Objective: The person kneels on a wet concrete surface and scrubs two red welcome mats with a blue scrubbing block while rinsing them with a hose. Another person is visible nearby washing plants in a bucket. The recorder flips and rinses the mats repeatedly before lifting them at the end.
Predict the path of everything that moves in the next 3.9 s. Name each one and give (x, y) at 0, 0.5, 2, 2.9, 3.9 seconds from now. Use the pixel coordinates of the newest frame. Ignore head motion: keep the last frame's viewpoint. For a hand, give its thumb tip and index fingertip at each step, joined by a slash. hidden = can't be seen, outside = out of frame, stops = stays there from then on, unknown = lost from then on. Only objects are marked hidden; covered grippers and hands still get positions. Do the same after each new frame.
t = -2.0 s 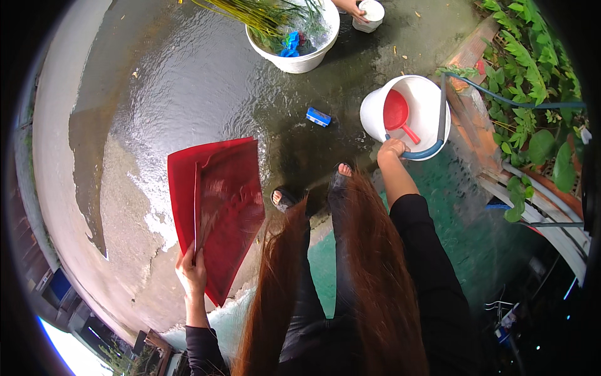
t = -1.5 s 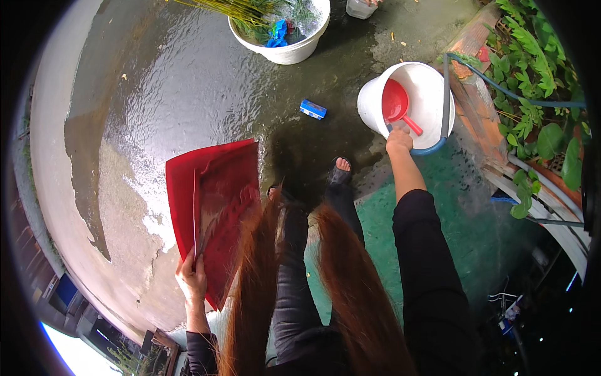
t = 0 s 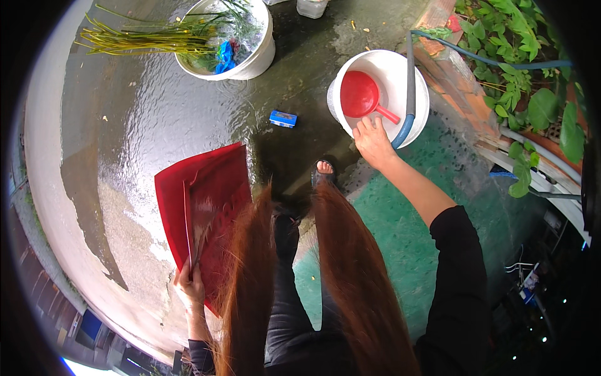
red welcome mat: (216, 219) (217, 221) (227, 204) (209, 215) (215, 164)
red welcome mat: (173, 207) (171, 209) (180, 194) (154, 198) (160, 158)
blue-grey water hose: (411, 103) (411, 103) (442, 61) (494, 52) outside
left hand: (193, 267)/(188, 259) (195, 269)/(191, 261) (205, 260)/(199, 251) (181, 264)/(175, 253) (182, 235)/(176, 223)
right hand: (361, 139)/(361, 131) (400, 108)/(405, 93) (431, 53)/(434, 61) (500, 16)/(503, 28) outside

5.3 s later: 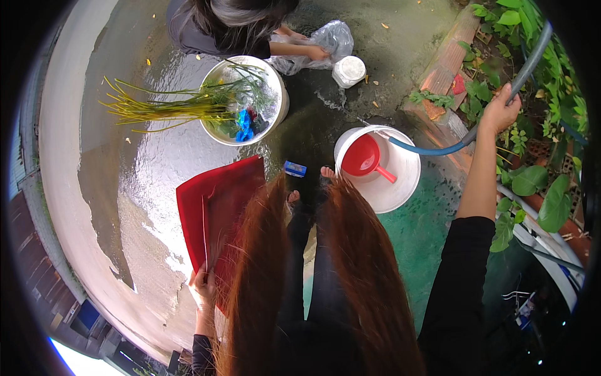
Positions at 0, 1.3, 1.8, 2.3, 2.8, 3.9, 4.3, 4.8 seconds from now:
red welcome mat: (228, 226) (219, 271) (192, 345) (186, 314) (171, 309) (189, 334) (217, 340) (237, 350)
red welcome mat: (193, 216) (165, 265) (130, 334) (125, 302) (116, 301) (153, 324) (179, 338) (205, 361)
blue-grey water hose: (468, 139) (386, 160) stops
left hand: (208, 273)/(205, 264) (191, 311)/(186, 304) (163, 354)/(152, 346) (150, 317)/(139, 309) (145, 315)/(136, 308) (176, 335)/(167, 325) (200, 347)/(196, 340) (222, 369)/(211, 353)
right hand: (505, 83)/(507, 90) (387, 211)/(390, 207) (404, 298)/(405, 294) (353, 309)/(355, 307) (346, 312)/(347, 309) (229, 351)/(231, 340) (187, 328)/(202, 315) (218, 335)/(227, 327)

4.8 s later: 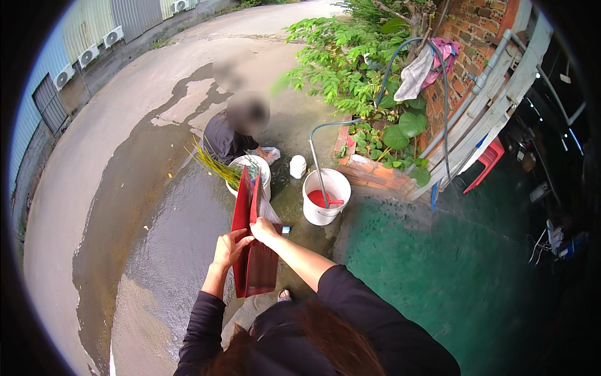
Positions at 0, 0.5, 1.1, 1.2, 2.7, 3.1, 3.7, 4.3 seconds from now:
red welcome mat: (263, 244) (313, 204) (404, 160) (413, 154) hidden (417, 16) (422, 20) (429, 20)
red welcome mat: (241, 218) (233, 238) (252, 257) (258, 255) (379, 207) (388, 203) (404, 195) (408, 165)
left hand: (251, 238)/(243, 231) (224, 228)/(224, 222) (217, 239)/(213, 233) (223, 239)/(218, 233) (379, 220)/(376, 219) unknown
right hand: (250, 223)/(256, 227) (321, 180)/(325, 178) (422, 134)/(418, 125) (431, 125)/(428, 117) unknown

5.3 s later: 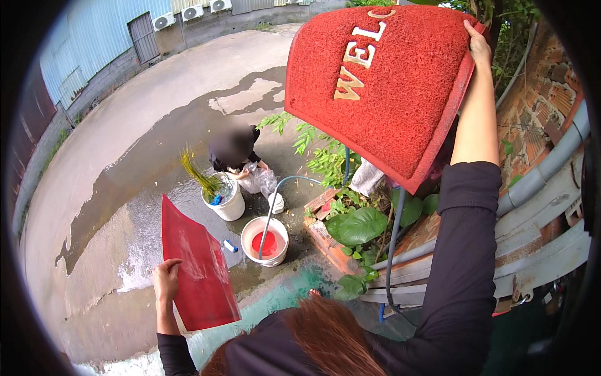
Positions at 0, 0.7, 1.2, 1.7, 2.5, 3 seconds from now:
red welcome mat: (380, 80) (365, 77) (357, 96) (342, 74) stops
red welcome mat: (198, 268) (195, 290) (184, 281) (165, 276) (183, 227) (193, 57)
left hand: (177, 264)/(180, 261) (173, 282)/(175, 279) (161, 273)/(163, 270) (144, 254)/(137, 235) (198, 298)/(209, 305) (149, 158)/(159, 143)
right hand: (468, 23)/(463, 24) (460, 51)/(449, 51) (464, 36)/(456, 45) unknown

